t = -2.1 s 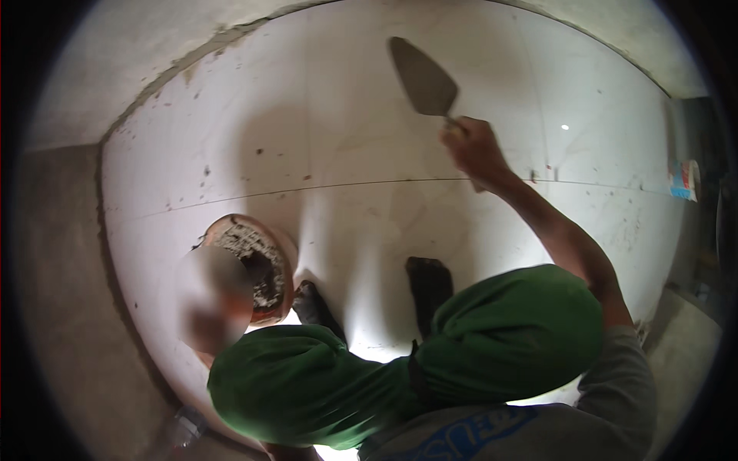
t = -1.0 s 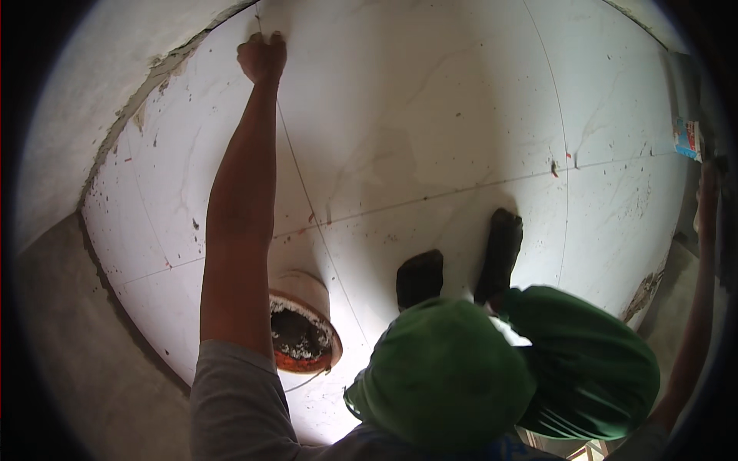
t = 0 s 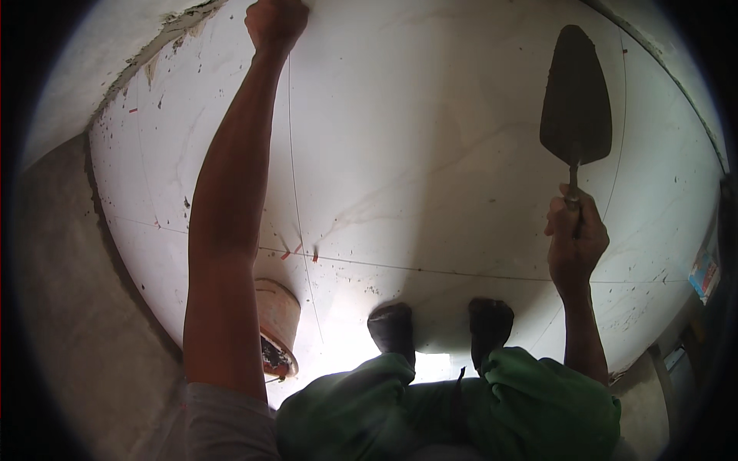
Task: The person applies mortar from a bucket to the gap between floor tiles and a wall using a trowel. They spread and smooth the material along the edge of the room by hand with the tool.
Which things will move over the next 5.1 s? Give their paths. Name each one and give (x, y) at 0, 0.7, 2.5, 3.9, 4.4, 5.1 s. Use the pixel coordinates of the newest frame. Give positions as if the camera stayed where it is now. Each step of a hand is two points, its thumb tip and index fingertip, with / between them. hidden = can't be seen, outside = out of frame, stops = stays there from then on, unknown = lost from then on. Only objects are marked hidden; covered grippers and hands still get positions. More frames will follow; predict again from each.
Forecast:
pointed steel trowel: (575, 106) (606, 158) (229, 341) (216, 175) outside outside
orange mortar bucket: (274, 330) (274, 330) (271, 325) (285, 318) (289, 321) (294, 322)
left hand: outside/(286, 10) (387, 77)/(380, 43) (204, 363)/(228, 353) (240, 355)/(246, 336) (243, 355)/(251, 335) (245, 356)/(252, 337)
right hand: (557, 207)/(558, 192) (575, 224)/(573, 222) (252, 361)/(251, 346) (265, 161)/(326, 149) outside outside

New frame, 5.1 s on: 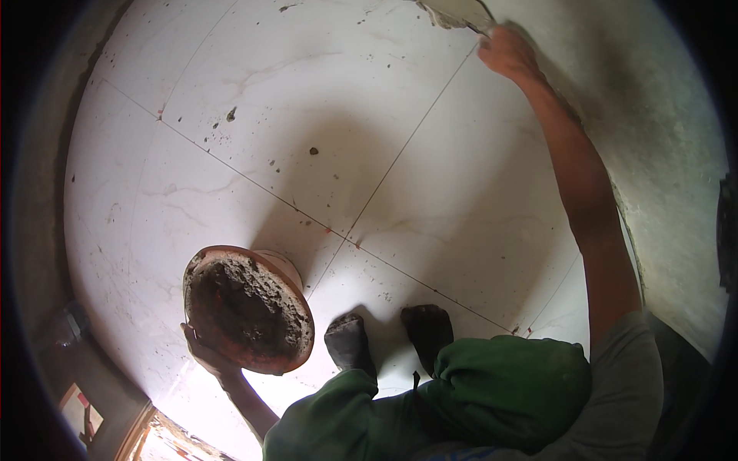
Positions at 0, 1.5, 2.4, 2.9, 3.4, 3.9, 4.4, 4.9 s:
pointed steel trowel: (459, 12) (314, 245) (475, 93) (534, 67) (496, 43) (489, 43) (549, 82) (516, 42)
orange mortar bucket: (249, 308) (271, 317) (252, 296) (250, 303) stops
left hand: (184, 326)/(197, 307) (187, 329)/(215, 332) (191, 323)/(201, 306) stops
right hand: (483, 47)/(490, 45) (365, 264)/(391, 253) (544, 130)/(535, 152) (551, 117)/(549, 121) (517, 91)/(523, 100) (506, 89)/(514, 94) (560, 122)/(567, 132) (533, 77)/(538, 82)

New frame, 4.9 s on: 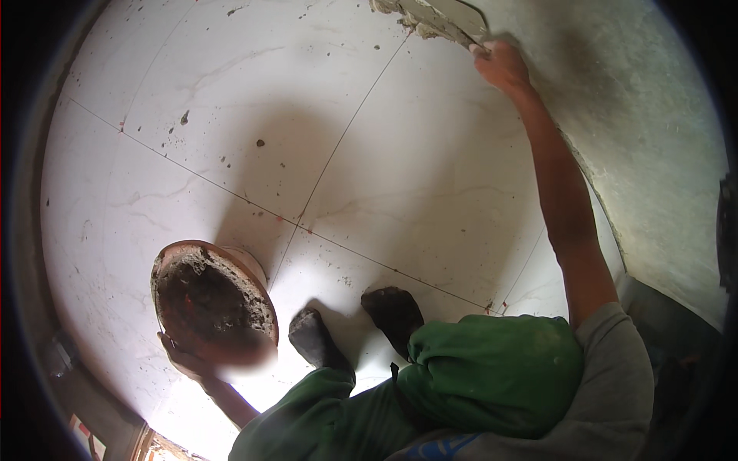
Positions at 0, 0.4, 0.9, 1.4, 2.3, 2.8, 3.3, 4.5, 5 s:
pointed steel trowel: (457, 18) (446, 20) (452, 21) (351, 114) (277, 262) (460, 138) (490, 91) (497, 57) (477, 39)
orange mortar bucket: (214, 304) (215, 303) (216, 301) (226, 284) (237, 285) (218, 287) (223, 284) stops
left hand: (161, 334)/(173, 314) (162, 332)/(173, 313) (162, 332)/(175, 314) (157, 320)/(166, 316) (155, 307)/(181, 308) (152, 319)/(162, 308) (165, 320)/(169, 306) stops
right hand: (475, 50)/(483, 55) (467, 63)/(474, 66) (478, 48)/(482, 57) (432, 145)/(455, 156) (342, 270)/(366, 284) (519, 159)/(516, 179) (513, 137)/(516, 140) (520, 91)/(530, 100) (497, 71)/(504, 75)

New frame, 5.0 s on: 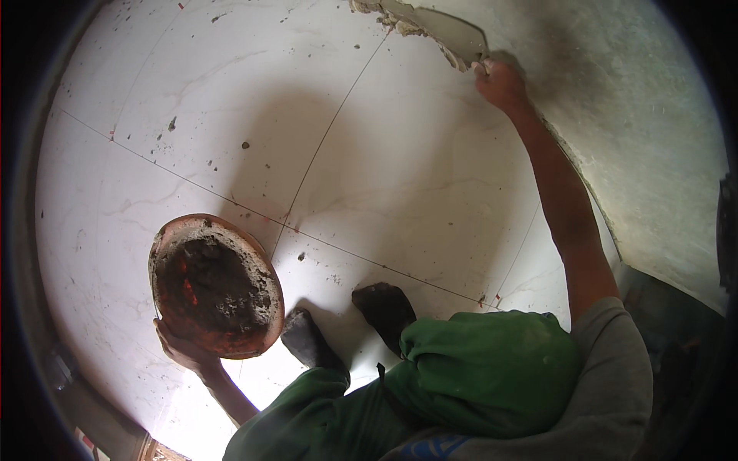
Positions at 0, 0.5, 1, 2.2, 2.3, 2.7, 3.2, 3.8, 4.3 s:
pointed steel trowel: (457, 35) (399, 17) (432, 15) (304, 248) (308, 254) (265, 232) (463, 143) (475, 120) (507, 98)
orange mortar bucket: (217, 286) (218, 290) (225, 286) (248, 289) (251, 284) (220, 271) (214, 248) (204, 284) (205, 287)
left hand: (158, 321)/(161, 309) (157, 323)/(165, 310) (163, 323)/(175, 306) (184, 285)/(202, 288) (180, 283)/(200, 286) (164, 306)/(183, 299) (164, 294)/(181, 283) (160, 324)/(166, 301) (160, 327)/(167, 305)
right hand: (478, 65)/(485, 69) (428, 53)/(436, 51) (455, 36)/(469, 43) (332, 247)/(354, 248) (337, 254)/(362, 262) (349, 249)/(362, 262) (492, 199)/(502, 194) (514, 141)/(514, 155) (526, 133)/(531, 136)

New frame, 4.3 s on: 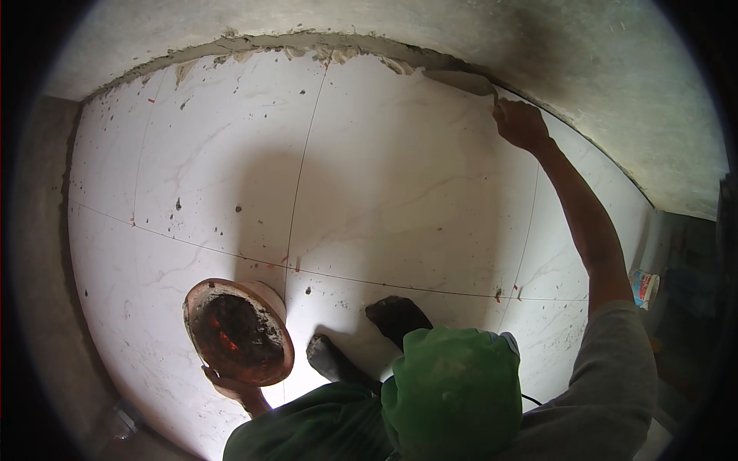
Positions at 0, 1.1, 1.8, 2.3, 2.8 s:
pointed steel trowel: (464, 82) (455, 65) (398, 38) (342, 50) (286, 43)
orange mortar bucket: (239, 331) (243, 331) (246, 329) (253, 334) (260, 338)
left hand: (205, 369)/(210, 351) (207, 370)/(214, 359) (206, 370)/(218, 357) (212, 371)/(219, 361) (229, 371)/(219, 366)
right hand: (495, 110)/(503, 110) (492, 90)/(499, 93) (425, 60)/(442, 63) (376, 63)/(392, 62) (309, 56)/(327, 51)

